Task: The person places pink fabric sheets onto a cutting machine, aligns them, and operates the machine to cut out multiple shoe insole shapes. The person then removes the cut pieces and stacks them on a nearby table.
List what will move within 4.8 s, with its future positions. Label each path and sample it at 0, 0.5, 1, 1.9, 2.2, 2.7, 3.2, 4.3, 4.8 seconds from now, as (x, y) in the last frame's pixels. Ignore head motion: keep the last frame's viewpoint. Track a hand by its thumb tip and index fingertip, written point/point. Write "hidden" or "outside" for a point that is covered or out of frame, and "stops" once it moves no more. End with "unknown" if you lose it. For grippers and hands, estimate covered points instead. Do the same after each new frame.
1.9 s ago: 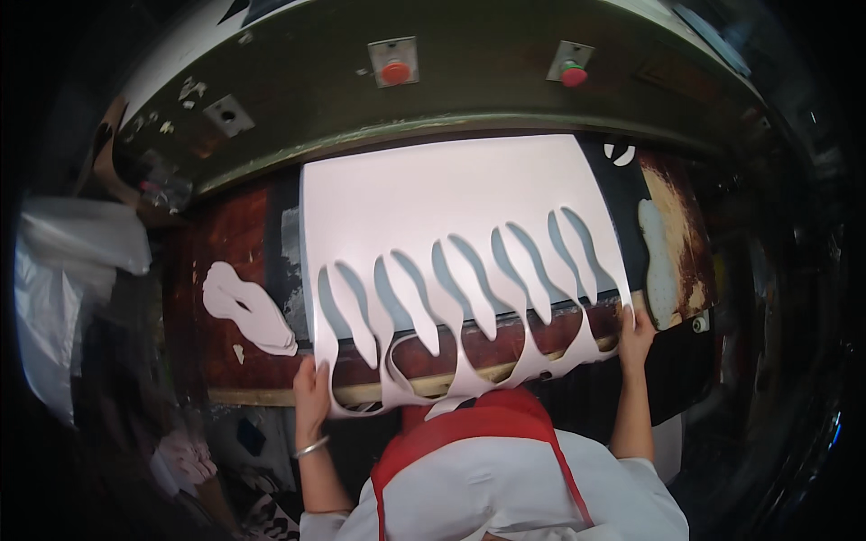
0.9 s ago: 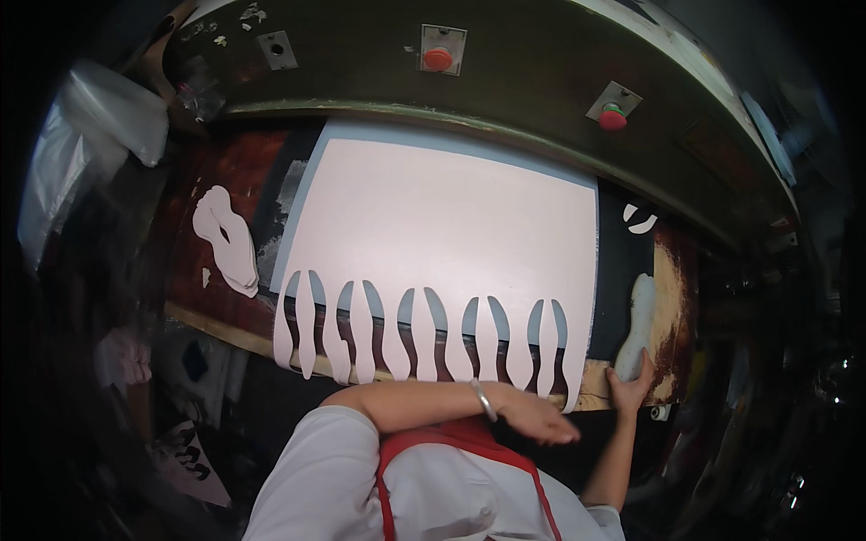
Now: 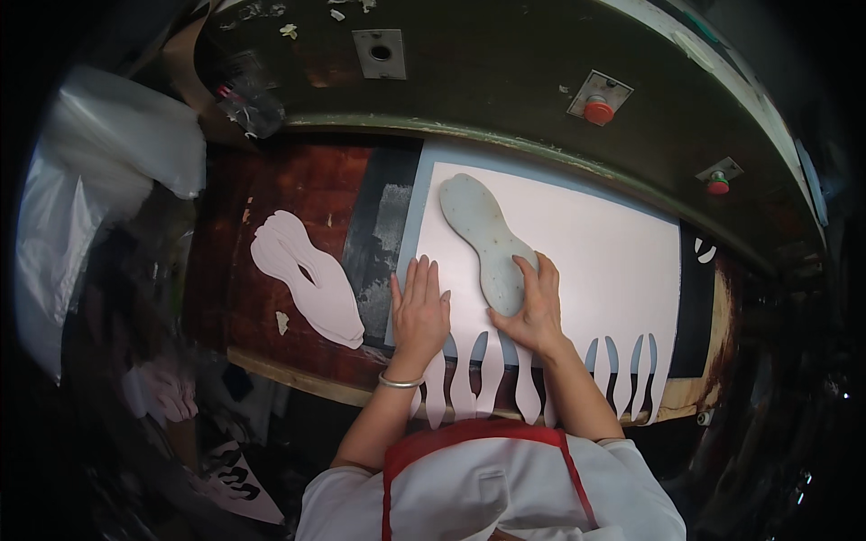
pink sheet with cut-out holes: (555, 277) (555, 277) (550, 348) (529, 403) (529, 403) (529, 403) (537, 376) (529, 239) (529, 239)
gray insole-shaped cutting die: (487, 241) (499, 285) (492, 309) (479, 355) (538, 370) (556, 344) hidden (590, 190) (618, 159)
sliding wooden press table with cutting board: (528, 284) (521, 333) (528, 351) (532, 400) (531, 413) (543, 393) (566, 356) (487, 221) (571, 182)
left hand: (442, 296)/(433, 266) (378, 356)/(375, 347) (387, 367)/(379, 380) (392, 459)/(379, 467) (399, 483)/(389, 490) (398, 453)/(387, 463) (407, 394)/(395, 405) (459, 289)/(438, 296) (408, 288)/(395, 293)
right hand: (496, 310)/(519, 256) (679, 246)/(715, 250) (669, 322)/(707, 317) (489, 420)/(525, 372) (552, 433)/(583, 395) (595, 376)/(635, 335) (678, 292)/(721, 285) (605, 233)/(617, 192) (645, 209)/(663, 177)

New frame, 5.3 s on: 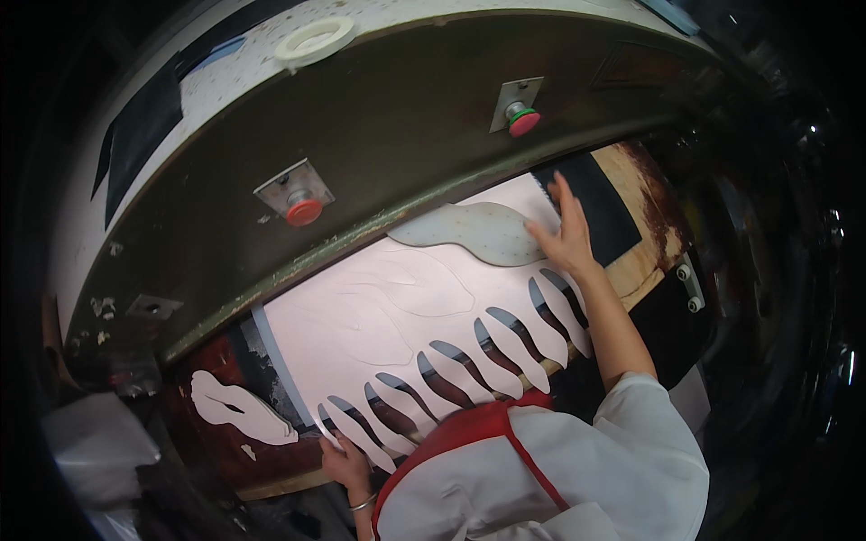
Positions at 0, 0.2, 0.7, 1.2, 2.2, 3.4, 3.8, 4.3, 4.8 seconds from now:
pink sheet with cut-out holes: (426, 314) (434, 338) (494, 295) (485, 319) (525, 380) (514, 396) (510, 397) (516, 406) (519, 414)
gray insole-shaped cutting die: (467, 230) (467, 230) (467, 230) (467, 230) (595, 289) (668, 316) stops
bunch of forked pink cut pieces: hidden hidden hidden hidden (599, 352) (643, 338) (387, 505) (532, 424) (548, 457)
sliding wooden press table with cutting board: (419, 311) (440, 316) (515, 282) (483, 308) (474, 350) stops
left hand: (338, 433)/(337, 439) (331, 439)/(330, 444) (313, 416)/(310, 416) (326, 427)/(316, 423) (471, 425)/(449, 412) (623, 376)/(627, 347) (390, 525)/(396, 494) (543, 436)/(563, 417) (586, 465)/(594, 458)
right hand: (524, 226)/(558, 173) (499, 148)/(560, 107) (537, 198)/(578, 160) (599, 262)/(594, 264) (617, 335)/(629, 293) (634, 360)/(621, 343) (629, 360)/(639, 337) (592, 420)/(586, 393) (587, 419)/(580, 421)

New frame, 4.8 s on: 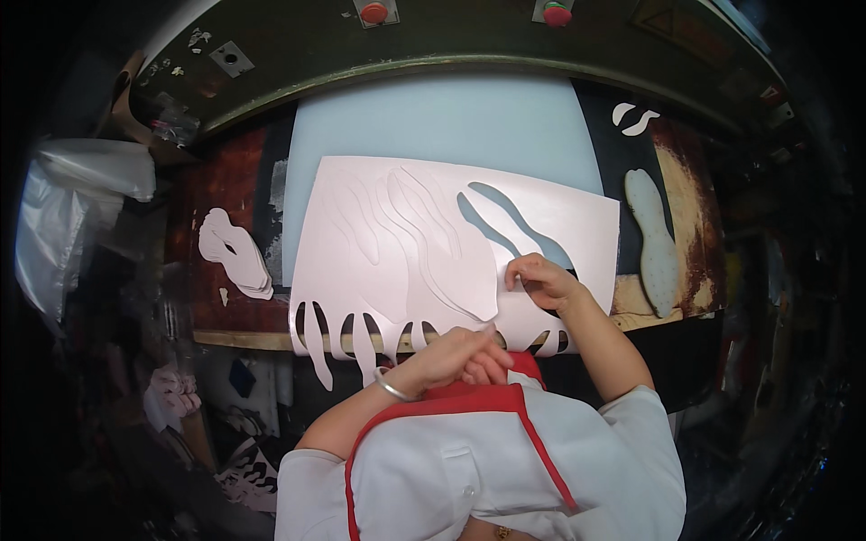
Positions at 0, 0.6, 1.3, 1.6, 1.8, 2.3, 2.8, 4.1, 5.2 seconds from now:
pink sheet with cut-out holes: (453, 257) (459, 255) (456, 250) (456, 245) (460, 248) (466, 254) (488, 256) (365, 329) (419, 540)
bunch of forked pink cut pieces: (449, 250) (297, 174) (358, 274) (335, 262) (334, 261) (156, 191) (213, 251) (199, 418) hidden
left hand: (492, 320)/(508, 340) (240, 185)/(263, 171) (403, 331)/(404, 299) (413, 325)/(401, 281) (406, 318)/(401, 284) (120, 209)/(131, 196) (273, 262)/(266, 252) (303, 486)/(308, 479) outside
right hand: (519, 269)/(511, 285) (519, 284)/(520, 280) (431, 285)/(432, 297) (436, 282)/(432, 295) (435, 288)/(431, 297) (476, 309)/(470, 297) (560, 301)/(556, 291) (446, 308)/(464, 258) outside

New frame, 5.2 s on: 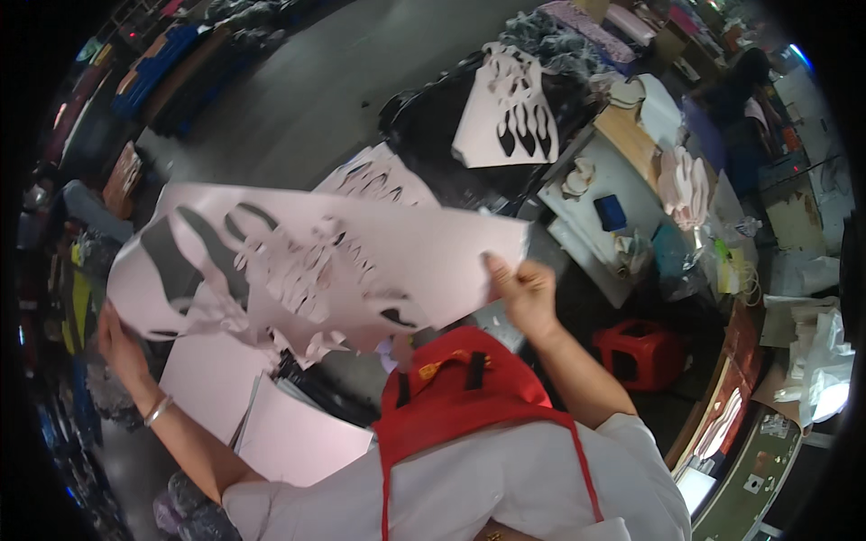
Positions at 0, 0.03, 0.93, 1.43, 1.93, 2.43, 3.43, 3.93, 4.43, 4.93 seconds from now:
pink sheet with cut-out holes: (318, 264) (316, 266) (356, 252) stops
uncut pink sheet: (210, 385) (210, 385) (210, 385) (210, 385) (210, 385) (210, 385) (210, 385) (210, 385) (210, 385) (212, 356)
left hand: (104, 309)/(108, 297) (109, 313)/(112, 302) (293, 245)/(286, 242) (333, 402)/(339, 408) (323, 392)/(328, 391) (280, 370)/(284, 368) (285, 386)/(289, 380) (245, 348)/(242, 347) (225, 302)/(217, 296) (220, 297)/(214, 294)
right hand: (495, 257)/(500, 291) (484, 259)/(487, 290) (476, 291)/(487, 286) (455, 315)/(458, 309) (426, 346)/(441, 343) (422, 377)/(449, 362) (435, 388)/(464, 369) (429, 386)/(457, 369) (323, 406)/(329, 395) (340, 430)/(338, 423)

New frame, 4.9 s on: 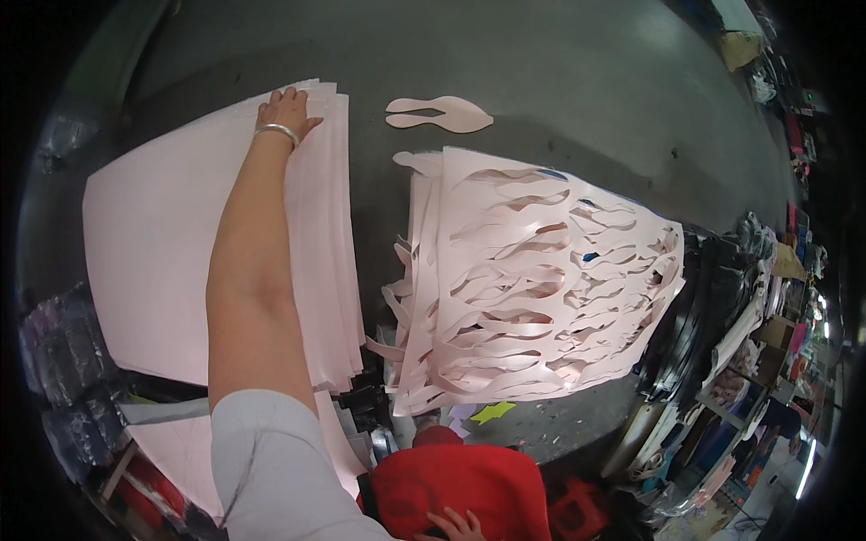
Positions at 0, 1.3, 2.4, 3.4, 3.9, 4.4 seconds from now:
uncut pink sheet: (196, 237) (163, 425) outside hidden outside outside
left hand: (310, 120)/(301, 101) (271, 532)/(262, 525) unknown
right hand: outside/(416, 530) outside/(450, 532) outside unknown

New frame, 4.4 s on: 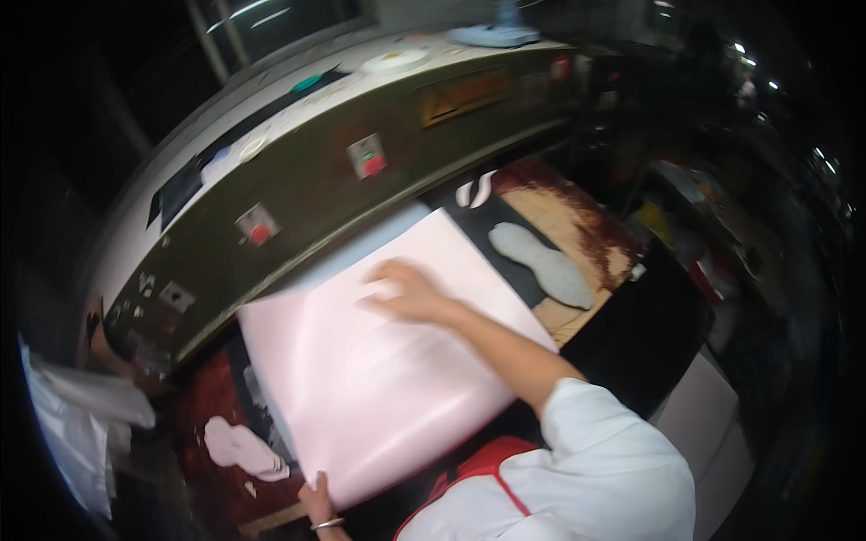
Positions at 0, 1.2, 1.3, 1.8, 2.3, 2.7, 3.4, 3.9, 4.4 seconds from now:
uncut pink sheet: (392, 354) (375, 342) (368, 332) (375, 326) (339, 343) stops
bunch of forked pink cut pieces: (246, 450) (246, 450) (246, 450) (242, 447) (237, 445) (237, 446) (235, 445) (232, 442) (190, 474)
left hand: (319, 470)/(321, 466) (327, 450)/(324, 465) (316, 432)/(312, 448) (281, 459)/(258, 454) (261, 468)/(249, 458) (256, 472)/(246, 456) (252, 475)/(248, 458) (242, 466)/(232, 451) (212, 497)/(206, 486)
right hand: (377, 303)/(382, 284) (534, 290)/(551, 286) (520, 274)/(538, 266) (506, 278)/(512, 265) (365, 396)/(360, 388) (262, 468)/(259, 456) (264, 479)/(258, 458) (264, 477)/(255, 453) (287, 469)/(276, 445)

